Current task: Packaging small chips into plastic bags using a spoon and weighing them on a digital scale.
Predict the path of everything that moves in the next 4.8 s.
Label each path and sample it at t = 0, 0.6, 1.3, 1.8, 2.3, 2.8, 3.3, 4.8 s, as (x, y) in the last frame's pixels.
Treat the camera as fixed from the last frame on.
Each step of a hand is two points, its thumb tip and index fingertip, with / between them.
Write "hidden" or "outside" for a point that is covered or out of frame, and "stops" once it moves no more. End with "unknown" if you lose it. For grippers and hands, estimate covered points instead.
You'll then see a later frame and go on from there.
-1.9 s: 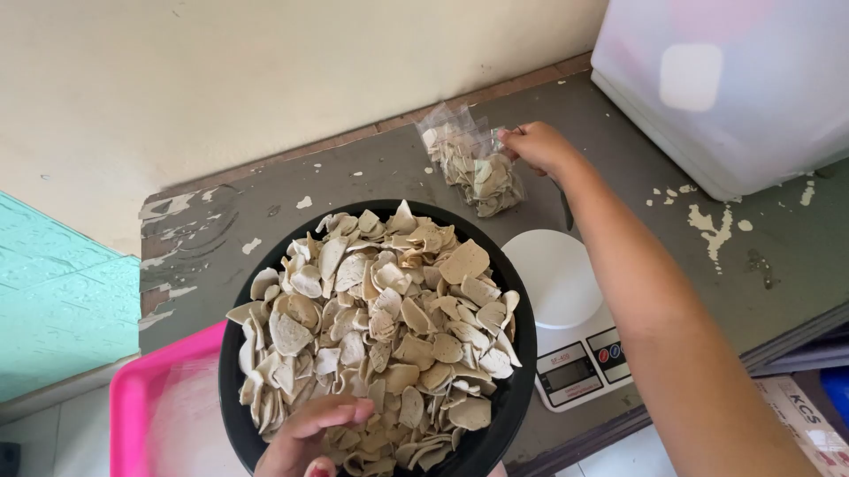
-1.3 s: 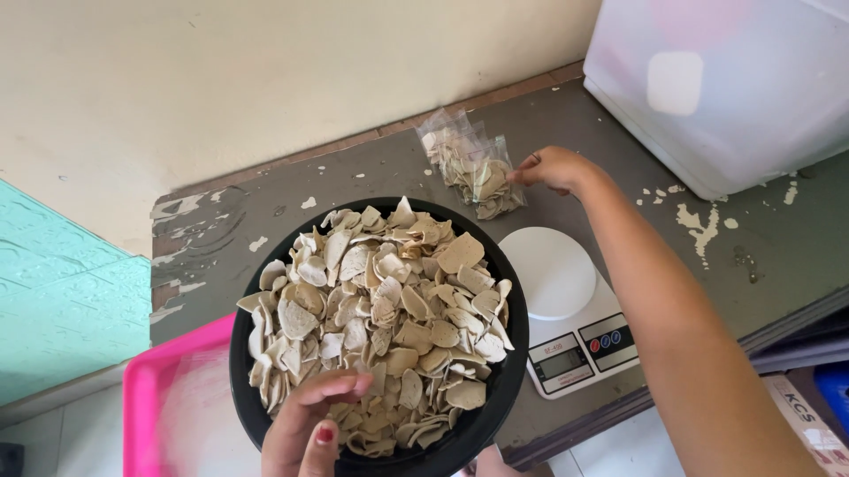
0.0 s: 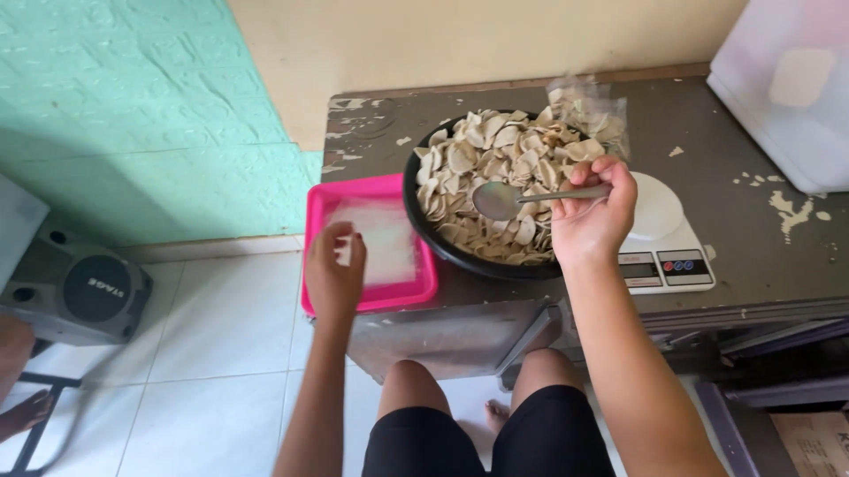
metal spoon: (531, 197) (521, 217) (542, 238) (552, 288) (547, 280) (550, 281) (543, 273) (568, 282)
clear plastic bag: (374, 245) (374, 245) (361, 234) (497, 190) (503, 182) (496, 199) (505, 213) (504, 219)
left hand: (356, 239)/(349, 228) (342, 243)/(326, 229) (344, 211)/(343, 209) (490, 193)/(489, 197) (495, 172)/(487, 155) (492, 174)/(475, 152) (503, 188)/(491, 164) (500, 192)/(486, 148)
right hand: (617, 162)/(599, 169) (602, 173)/(582, 182) (608, 176)/(582, 184) (547, 166)/(523, 179) (509, 189)/(522, 196) (520, 181)/(523, 171) (572, 178)/(572, 167) (514, 193)/(516, 183)

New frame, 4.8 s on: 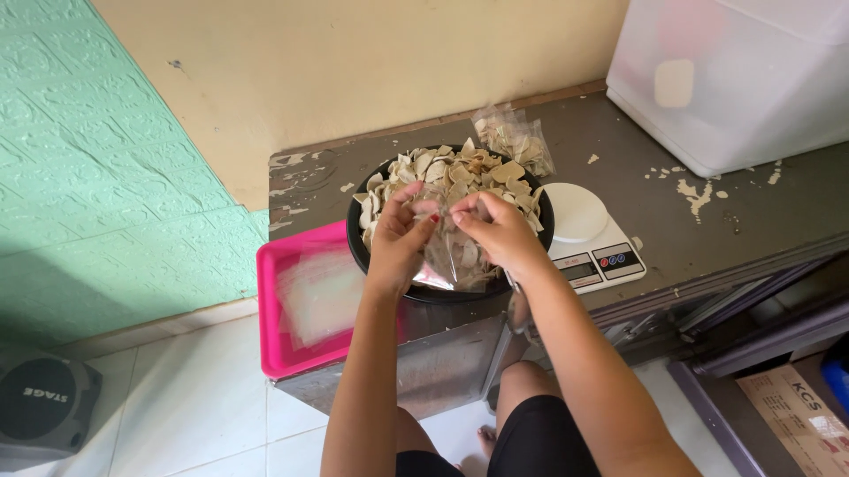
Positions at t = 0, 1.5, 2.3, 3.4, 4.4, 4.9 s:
metal spoon: (516, 294) (478, 205) (522, 231) (526, 258) stops
clear plastic bag: (451, 242) (447, 204) (435, 172) (426, 211) (428, 221) (426, 223)
left hand: (442, 218)/(424, 179) (445, 220)/(433, 184) (385, 195)/(422, 177) (394, 194)/(415, 176) (384, 191)/(416, 171) (392, 196)/(420, 181)
right hand: (455, 217)/(456, 208) (468, 226)/(470, 218) (466, 177)/(479, 174) (442, 203)/(442, 209) (442, 205)/(441, 216) (437, 204)/(430, 214)

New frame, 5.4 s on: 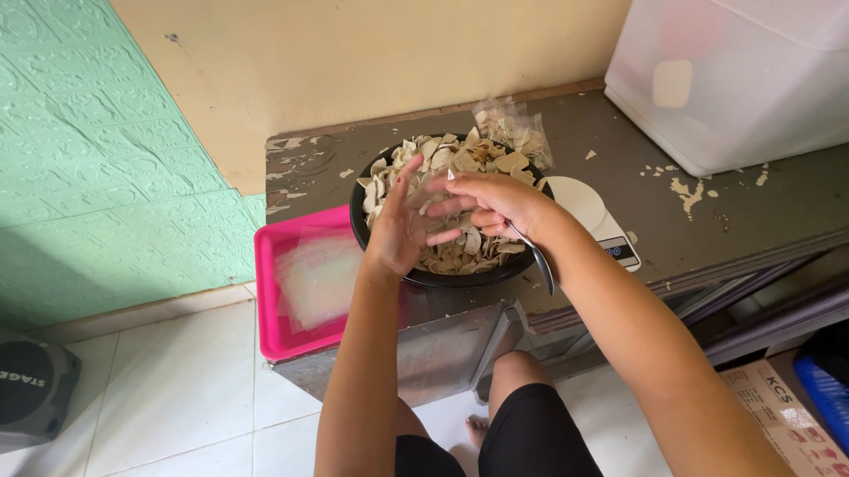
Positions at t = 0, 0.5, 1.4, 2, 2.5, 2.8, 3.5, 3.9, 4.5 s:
metal spoon: (531, 245) (531, 244) (534, 243) (539, 222) (500, 226) (497, 236) (497, 225) stops
clear plastic bag: (435, 203) (433, 201) (435, 200) (429, 193) (413, 186) (409, 184) stops
left hand: (401, 176)/(422, 156) (401, 177)/(420, 156) (400, 178)/(419, 162) (387, 176)/(405, 161) (373, 176)/(387, 160) stops
right hand: (445, 185)/(428, 188) (448, 180)/(428, 179) (451, 178)/(431, 186) (533, 121)/(518, 143) (552, 162)/(538, 185) (557, 178)/(539, 202) (544, 185)/(532, 205) (535, 184)/(530, 201) (531, 184)/(525, 204)

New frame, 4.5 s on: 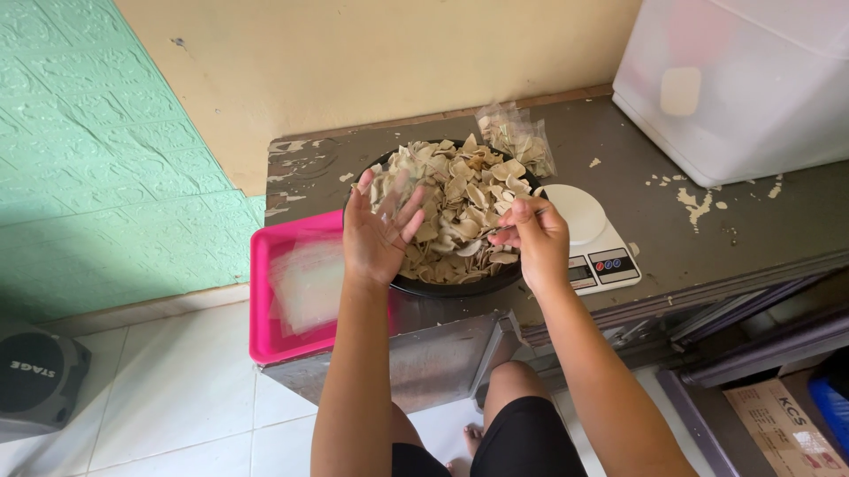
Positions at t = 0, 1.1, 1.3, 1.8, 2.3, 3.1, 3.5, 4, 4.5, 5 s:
metal spoon: (488, 236) (478, 222) (483, 218) (505, 204) (471, 148) (438, 147) (490, 215) (467, 234) (459, 207) (467, 233)
clear plastic bag: (395, 192) (396, 193) (396, 192) (395, 193) (397, 189) (396, 197) (376, 192) (371, 192) stops
left hand: (355, 187)/(371, 172) (353, 188)/(369, 173) (352, 189)/(368, 173) (352, 187)/(368, 171) (354, 186)/(371, 168) (352, 187)/(372, 167) (333, 195)/(346, 175) (328, 199)/(340, 176) stops
right hand: (521, 197)/(516, 218) (542, 190)/(518, 208) (550, 190)/(525, 207) (585, 168)/(557, 185) (543, 98)/(516, 121) (496, 89)/(472, 114) (556, 159)/(526, 187) (500, 180)/(490, 207) (504, 207)/(488, 199) (496, 221)/(478, 227)

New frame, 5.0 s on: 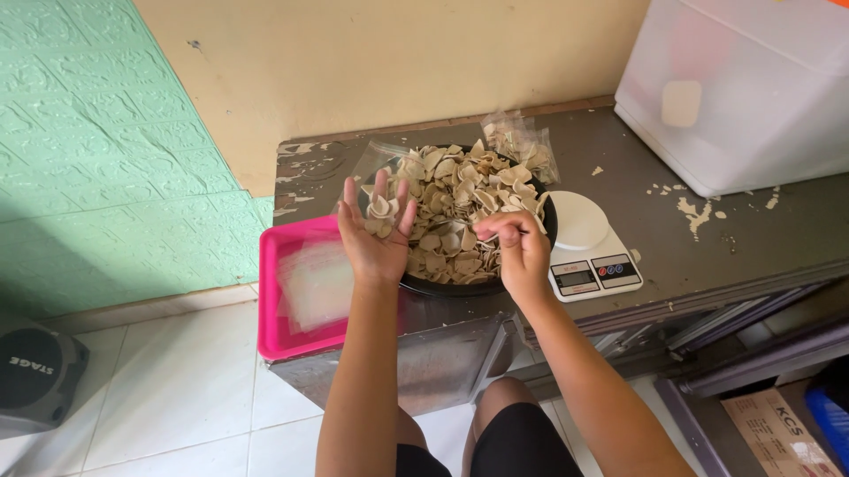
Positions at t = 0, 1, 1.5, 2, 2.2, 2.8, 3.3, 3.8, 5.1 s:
metal spoon: (478, 235) (474, 242) (474, 235) (479, 233) (478, 229) (474, 233) (467, 237) (457, 236) (461, 239)
right hand: (506, 223)/(488, 229) (513, 232)/(492, 240) (529, 218)/(507, 229) (522, 206)/(502, 221) (520, 185)/(503, 205) (514, 191)/(500, 208) (508, 189)/(494, 210) (477, 204)/(466, 225) (482, 200)/(472, 222)

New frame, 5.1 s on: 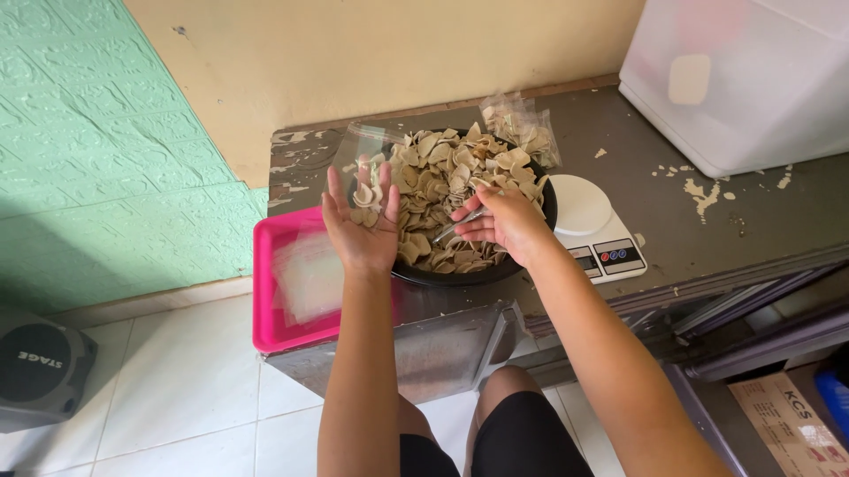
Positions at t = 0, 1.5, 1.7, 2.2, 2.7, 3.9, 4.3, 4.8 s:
metal spoon: (456, 225) (455, 221) (457, 220) (486, 167) (460, 131) (486, 189) (493, 196) (495, 203)
clear plastic bag: (363, 178) (360, 176) (360, 177) (370, 177) (381, 183) (367, 179) stops
left hand: (324, 192)/(330, 170) (321, 191)/(328, 166) (321, 190)/(327, 167) (332, 183)/(344, 160) (342, 176)/(365, 155) (331, 184)/(335, 163) (346, 185)/(338, 169) (346, 185)/(337, 169)
right hand: (478, 184)/(468, 207) (473, 185)/(466, 205) (489, 177)/(477, 197) (543, 127)/(526, 147) (517, 85)/(498, 108) (563, 148)/(537, 161) (573, 159)/(545, 176) (553, 159)/(538, 178)

